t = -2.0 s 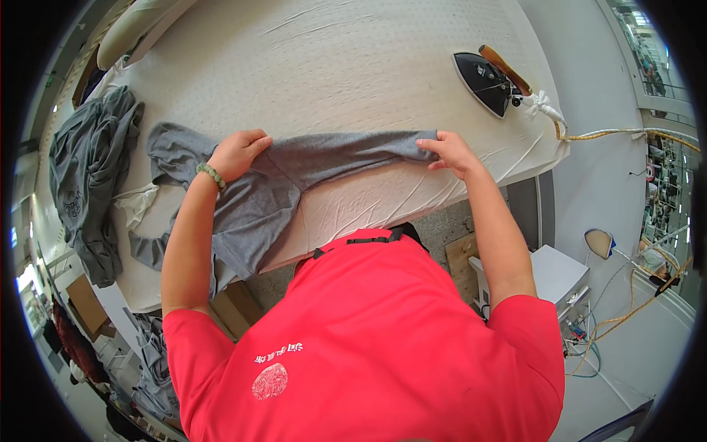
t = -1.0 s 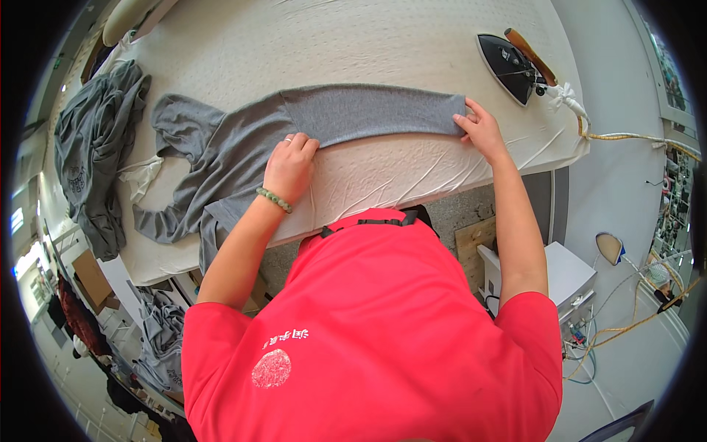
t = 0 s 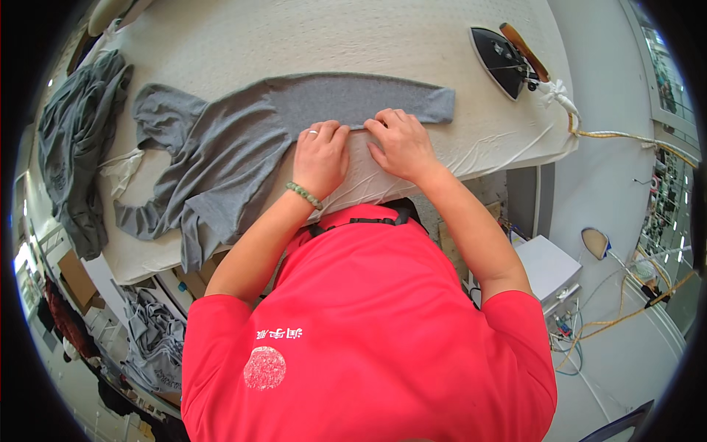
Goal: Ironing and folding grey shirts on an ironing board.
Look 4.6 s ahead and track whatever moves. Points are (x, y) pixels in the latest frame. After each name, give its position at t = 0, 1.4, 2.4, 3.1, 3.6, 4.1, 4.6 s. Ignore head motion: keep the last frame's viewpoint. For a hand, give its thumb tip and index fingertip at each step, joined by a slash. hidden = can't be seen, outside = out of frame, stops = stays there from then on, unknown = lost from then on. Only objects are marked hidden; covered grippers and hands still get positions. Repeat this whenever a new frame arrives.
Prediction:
grey hooded shirt with MERCI print: (232, 149) (236, 157) (228, 156) (234, 156) (222, 159) (354, 101) (373, 150)
black steam iron with wooden handle: (505, 61) (493, 96) (333, 137) (437, 65) (485, 72) stops
left hand: (344, 147)/(347, 127) (432, 137)/(438, 119) (299, 163)/(295, 149) (175, 176)/(166, 168) (165, 197)/(155, 203) (245, 181)/(232, 185) (316, 231)/(314, 238)
right hand: (377, 143)/(374, 127) (494, 86)/(496, 75) (349, 135)/(361, 118) (453, 49)/(466, 60) (285, 77)/(291, 63) (480, 30)/(477, 30) (471, 145)/(471, 154)

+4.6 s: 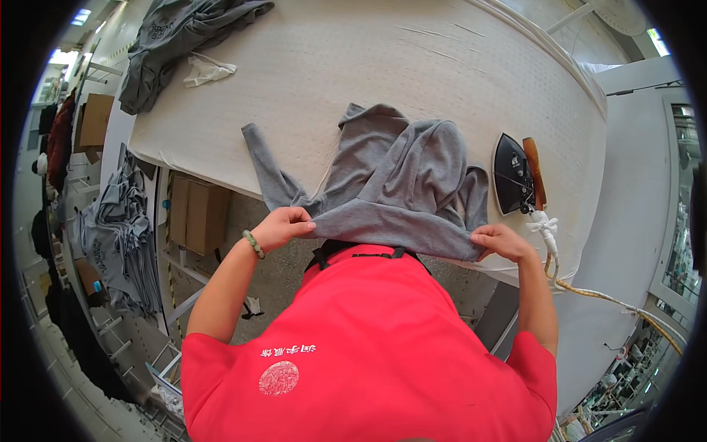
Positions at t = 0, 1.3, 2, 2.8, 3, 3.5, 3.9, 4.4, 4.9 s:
grey hooded shirt with MERCI print: (398, 193) (401, 184) (395, 187) (389, 175) (387, 170) (465, 79) (262, 65) (447, 98) (406, 91)
left hand: (314, 225)/(309, 229) (327, 210)/(318, 214) (305, 221)/(300, 216) (290, 208)/(288, 207) (284, 196)/(280, 191) (241, 31)/(237, 25) outside outside outside
right hand: (474, 236)/(471, 244) (478, 213)/(485, 212) (480, 220)/(479, 220) (445, 152)/(448, 147) (437, 135)/(440, 132) (654, 188)/(656, 178) (550, 289)/(553, 283) (577, 251)/(575, 257) (341, 175)/(349, 173)

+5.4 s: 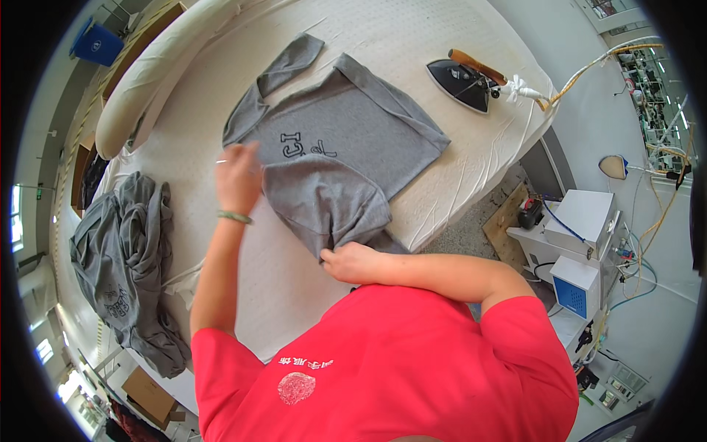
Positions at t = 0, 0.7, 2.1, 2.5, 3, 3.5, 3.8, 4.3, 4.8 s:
grey hooded shirt with MERCI print: (337, 144) (344, 152) (350, 149) (351, 133) (357, 138) (353, 143) (349, 146) (361, 128) (364, 145)
left hand: (264, 165)/(264, 145) (257, 298)/(254, 292) (338, 76)/(329, 81) (331, 54)/(329, 55) (351, 52)/(351, 59) (342, 64)/(338, 56) (347, 63)/(341, 58) (334, 62)/(334, 58) (262, 104)/(268, 95)
right hand: (339, 270)/(339, 266) (462, 96)/(466, 72) (433, 166)/(436, 157) (439, 168)/(442, 161) (445, 165)/(449, 157) (362, 76)/(367, 69) (362, 71)/(369, 70) (447, 169)/(446, 158) (452, 164)/(450, 155)

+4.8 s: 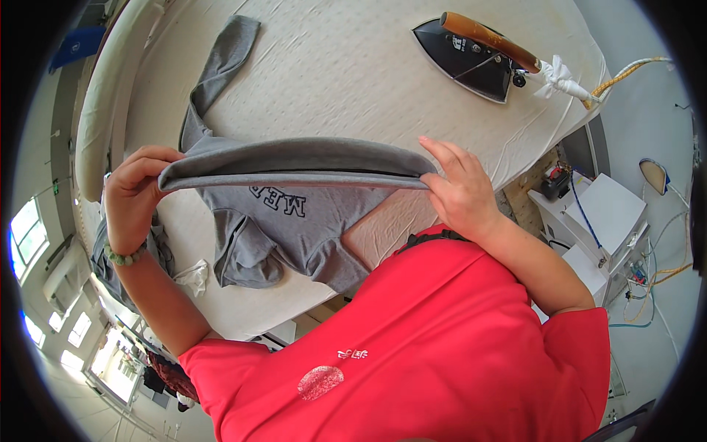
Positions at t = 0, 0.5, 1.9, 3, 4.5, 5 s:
grey hooded shirt with MERCI print: (298, 193) (277, 210) (332, 135) (303, 131) (326, 162) (328, 165)
left hand: (174, 180)/(175, 171) (130, 167)/(129, 159) (318, 22)/(310, 20) (389, 81)/(350, 47) (354, 271)/(346, 261) (414, 162)/(404, 144)
right hand: (431, 189)/(429, 179) (425, 229)/(422, 219) (449, 167)/(456, 165) (401, 113)/(408, 112) (399, 156)/(391, 105) (441, 139)/(433, 116)

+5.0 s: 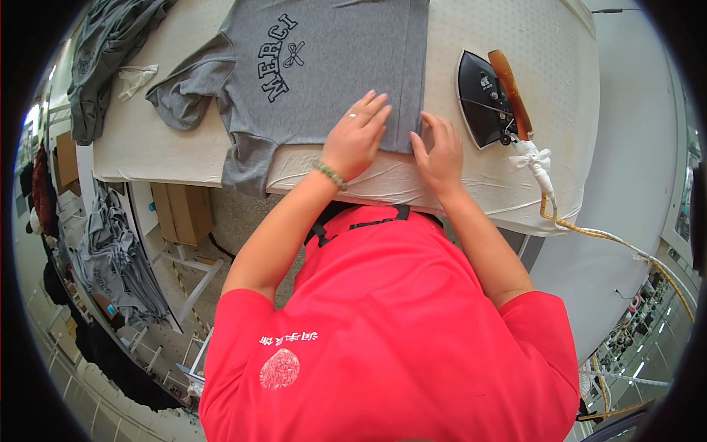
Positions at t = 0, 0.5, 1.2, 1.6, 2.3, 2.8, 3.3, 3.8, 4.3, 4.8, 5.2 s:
grey hooded shirt with MERCI print: (320, 72) (323, 69) (322, 66) (323, 66) (323, 68) (321, 67) (320, 71) (320, 67) (302, 49) (301, 80) (301, 78)
left hand: (379, 128)/(385, 108) (400, 130)/(403, 100) (407, 131)/(407, 96) (413, 137)/(411, 98) (420, 160)/(424, 127) (395, 174)/(405, 148) (240, 182)/(231, 185) (166, 57)/(163, 59) (245, 130)/(245, 140) (232, 140)/(226, 140) (235, 143)/(231, 144)
right hand: (412, 134)/(421, 114) (409, 128)/(416, 122) (407, 116)/(406, 124) (411, 118)/(407, 124) (368, 45)/(404, 15) (377, 68)/(415, 36) (385, 117)/(412, 79) (404, 121)/(423, 86) (238, 94)/(225, 95) (230, 80)/(230, 82) (227, 80)/(229, 80)

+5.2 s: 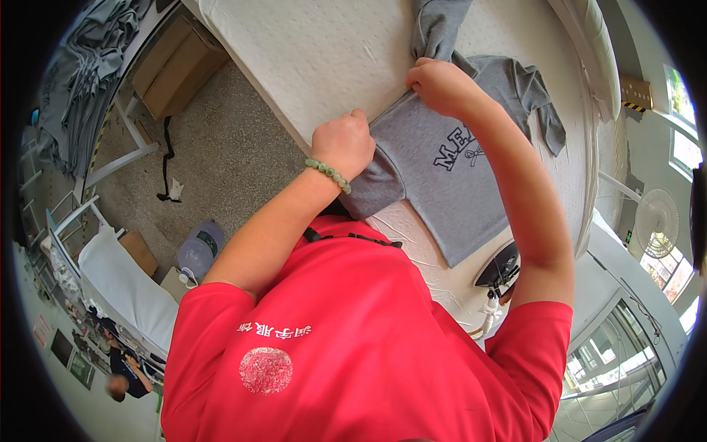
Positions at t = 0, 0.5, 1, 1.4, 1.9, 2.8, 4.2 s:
left hand: (358, 132)/(353, 128) (357, 135)/(353, 130) (356, 121)/(396, 100) (364, 128)/(390, 118) (374, 147)/(372, 140) (376, 148)/(373, 143) (380, 128)/(373, 129)
right hand: (419, 87)/(418, 87) (409, 86)/(410, 85) (431, 168)/(446, 141) (447, 217)/(455, 204) (400, 193)/(403, 192) (397, 185)/(401, 184) (384, 123)/(391, 94)

